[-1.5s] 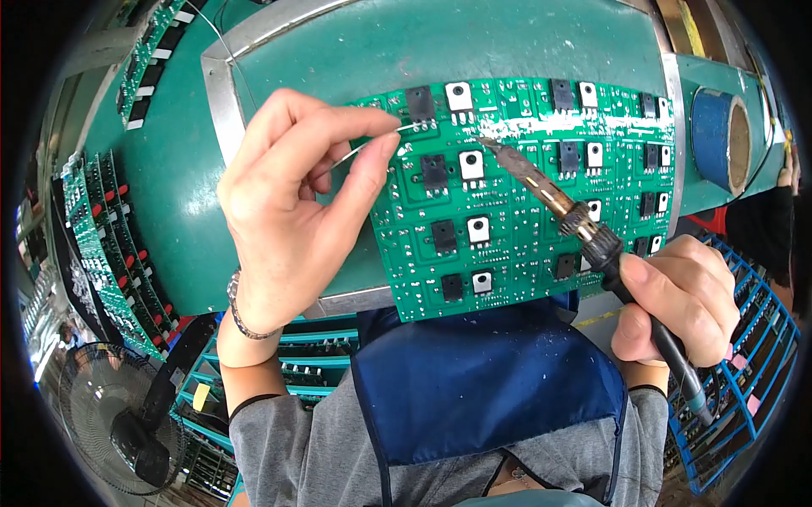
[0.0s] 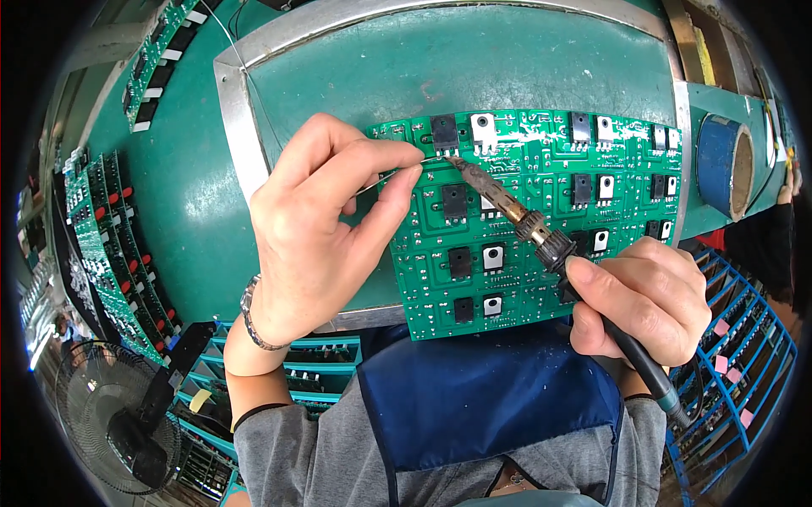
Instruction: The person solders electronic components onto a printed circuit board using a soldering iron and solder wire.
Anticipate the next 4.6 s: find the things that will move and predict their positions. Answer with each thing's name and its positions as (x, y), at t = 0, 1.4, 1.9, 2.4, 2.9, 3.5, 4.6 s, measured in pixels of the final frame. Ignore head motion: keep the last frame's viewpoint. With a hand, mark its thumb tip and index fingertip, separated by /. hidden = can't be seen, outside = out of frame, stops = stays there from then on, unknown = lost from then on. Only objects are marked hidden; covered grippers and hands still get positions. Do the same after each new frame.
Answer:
soldering iron: (554, 251) (587, 247) (587, 248) (586, 247) (607, 262) (684, 200) (656, 248)
solder wire: (362, 190) (306, 152) (309, 152) (316, 153) (378, 171) (268, 124) (350, 123)
left hand: (396, 173)/(408, 153) (429, 175)/(440, 153) (430, 175)/(442, 153) (434, 173)/(450, 154) (405, 161)/(407, 144) (380, 121)/(369, 115) (495, 166)/(516, 147)
right hand: (559, 302)/(572, 267) (590, 291)/(607, 262) (590, 291)/(607, 259) (590, 289)/(607, 260) (613, 310)/(633, 275) (710, 228)/(700, 200) (664, 285)/(679, 257)

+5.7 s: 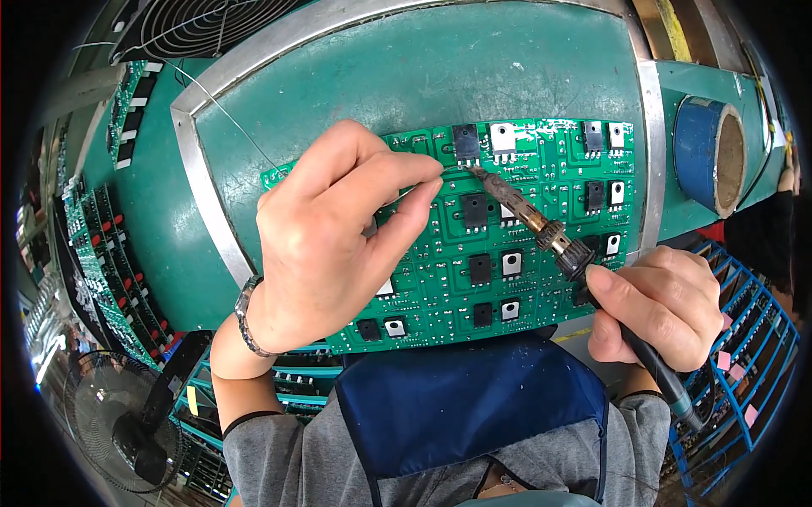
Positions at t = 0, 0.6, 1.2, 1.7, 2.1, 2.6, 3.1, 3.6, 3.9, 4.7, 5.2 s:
soldering iron: (574, 259) (575, 260) (610, 259) (604, 252) (603, 253) (603, 253) (617, 277) (580, 319) (571, 311) stops
solder wire: (277, 167) (273, 157) (304, 170) (307, 168) (309, 169) (317, 167) (265, 180) (288, 229) (293, 228) (297, 224) (305, 224)
left hand: (415, 190)/(424, 171) (411, 174)/(428, 152) (445, 187)/(468, 165) (451, 186)/(470, 161) (451, 186)/(474, 161) (458, 190)/(483, 160) (415, 233)/(433, 206) (421, 251)/(430, 235) (426, 250)/(435, 233) (426, 247)/(436, 231) (435, 246)/(444, 229)
right hand: (586, 308)/(597, 276) (581, 310)/(597, 273) (619, 300)/(635, 271) (613, 290)/(626, 263) unknown

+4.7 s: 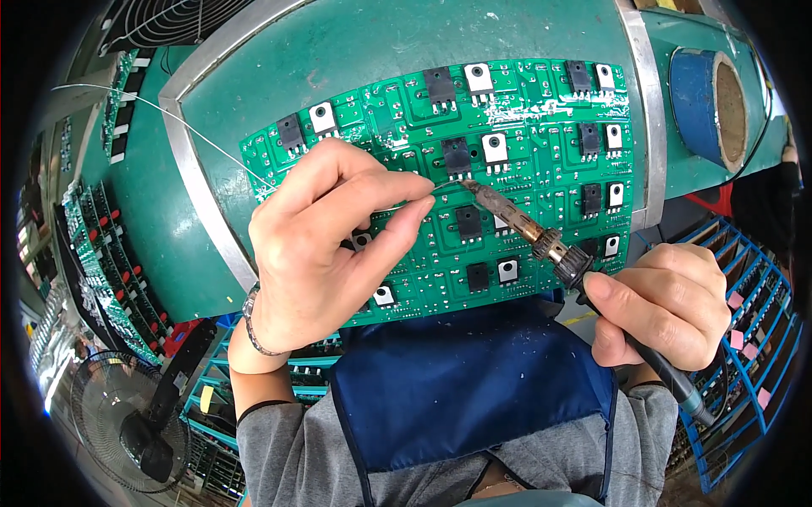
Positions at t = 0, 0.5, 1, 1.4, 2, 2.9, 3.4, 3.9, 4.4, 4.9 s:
soldering iron: (572, 266) (574, 265) (573, 264) (596, 278) (604, 257) (605, 256) (603, 255) (604, 260) (639, 271) (639, 210)
solder wire: (272, 186) (280, 186) (257, 170) (243, 182) (296, 178) (308, 173) (303, 164) (296, 162) (307, 257) (288, 221)
green circuit board panel with black and white transistors: (462, 189) (462, 189) (462, 189) (462, 189) (462, 189) (462, 189) (462, 189) (462, 189) (454, 179) (453, 157)
left hand: (409, 204)/(415, 183) (419, 203)/(425, 182) (397, 190)/(412, 160) (400, 194)/(418, 169) (445, 197)/(466, 176) (454, 193)/(475, 172) (448, 171)/(464, 163) (440, 168)/(461, 159) (448, 326)/(474, 290) (439, 294)/(470, 274)
right hand: (582, 311)/(594, 281) (593, 320)/(601, 277) (591, 322)/(601, 277) (606, 341)/(619, 290) (616, 308)/(626, 267) (616, 307)/(628, 265) (623, 307)/(629, 267) (621, 314)/(630, 272) (655, 319)/(664, 271) (665, 254)/(662, 195)

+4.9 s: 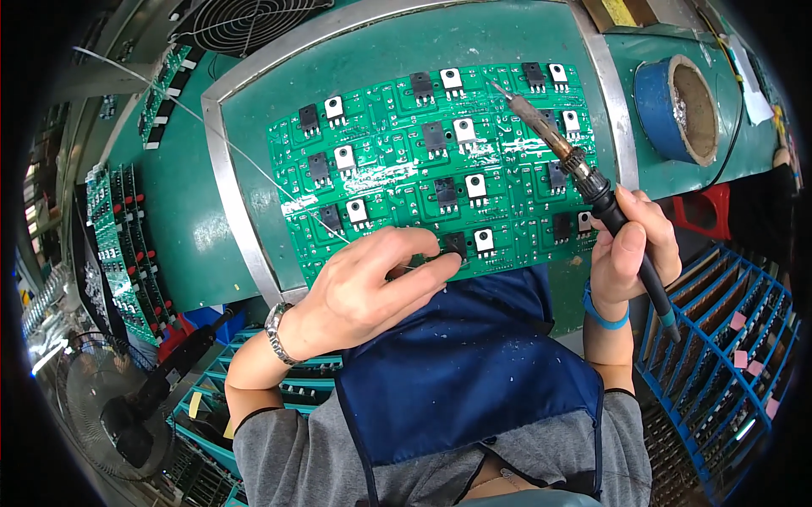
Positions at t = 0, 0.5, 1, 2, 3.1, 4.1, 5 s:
soldering iron: (599, 196) (592, 214) (549, 277) (536, 275) (572, 276) (566, 269) (580, 287)
solder wire: (302, 208) (298, 200) (296, 233) (304, 225) (309, 240) (318, 227) (314, 262)
left hand: (427, 287)/(453, 263) (433, 288)/(452, 264) (410, 240)/(418, 221) (416, 233)/(421, 216) (426, 242)/(435, 224) (438, 229)/(445, 212) (426, 295)/(444, 276)
right hand: (627, 231)/(621, 183) (618, 247)/(619, 208) (565, 313)/(569, 282) (548, 318)/(553, 284) (585, 318)/(591, 282) (576, 320)/(582, 277) (589, 339)/(597, 297)

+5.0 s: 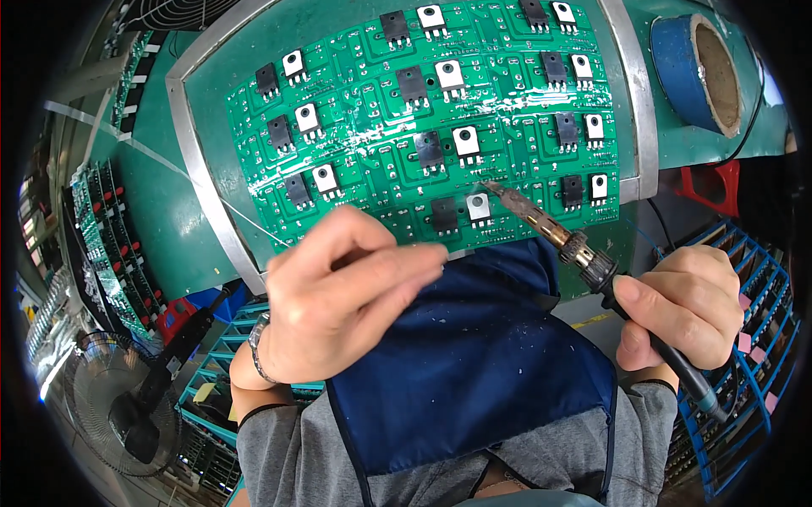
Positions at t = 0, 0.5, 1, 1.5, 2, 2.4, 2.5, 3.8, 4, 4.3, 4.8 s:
soldering iron: (599, 270) (568, 319) (547, 308) (546, 309) (547, 307) (561, 319) (569, 319) (579, 300) (580, 302) (582, 305) (645, 310)
solder wire: (282, 242) (276, 270) (288, 263) (291, 258) (296, 254) (281, 256) (289, 260) (323, 239) (326, 235) (315, 238) (294, 232)
left hand: (415, 273)/(433, 251) (397, 266)/(394, 257) (405, 251)/(405, 242) (408, 249)/(409, 239) (415, 245)/(419, 234) (403, 252)/(407, 235) (409, 255)/(415, 238) (438, 243)/(452, 228) (446, 240)/(461, 225) (436, 251)/(446, 226) (413, 250)/(429, 220)
right hand: (607, 335)/(619, 284) (576, 368)/(586, 332) (557, 354)/(564, 325) (555, 358)/(563, 325) (556, 355)/(565, 325) (569, 364)/(580, 331) (576, 365)/(587, 331) (586, 352)/(596, 313) unknown

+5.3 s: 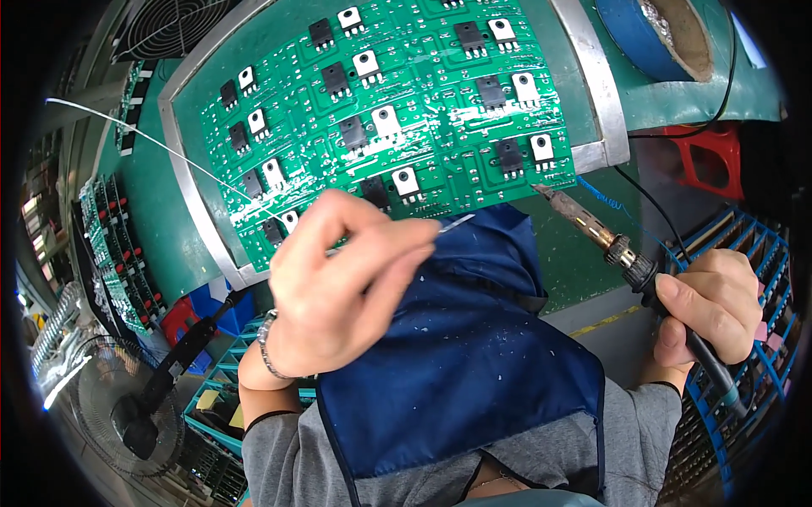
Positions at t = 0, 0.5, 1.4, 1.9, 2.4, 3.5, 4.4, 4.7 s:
soldering iron: (641, 274) (631, 263) (619, 249) (618, 248) (641, 260) (639, 249) stops
solder wire: (277, 217) (328, 201) (345, 191) (346, 190) (353, 235) (373, 179) (382, 183) (384, 180)
left hand: (408, 244)/(423, 225) (457, 209)/(469, 190) (464, 210)/(481, 184) (459, 218)/(477, 191) (491, 291)/(509, 274) (496, 201)/(514, 178) (502, 195)/(521, 172) (504, 193)/(523, 169)
right hand: (651, 325)/(663, 282) (649, 313)/(652, 277) (645, 299)/(644, 264) (645, 299)/(644, 264) (655, 319)/(663, 278) (664, 288)/(664, 260) stops

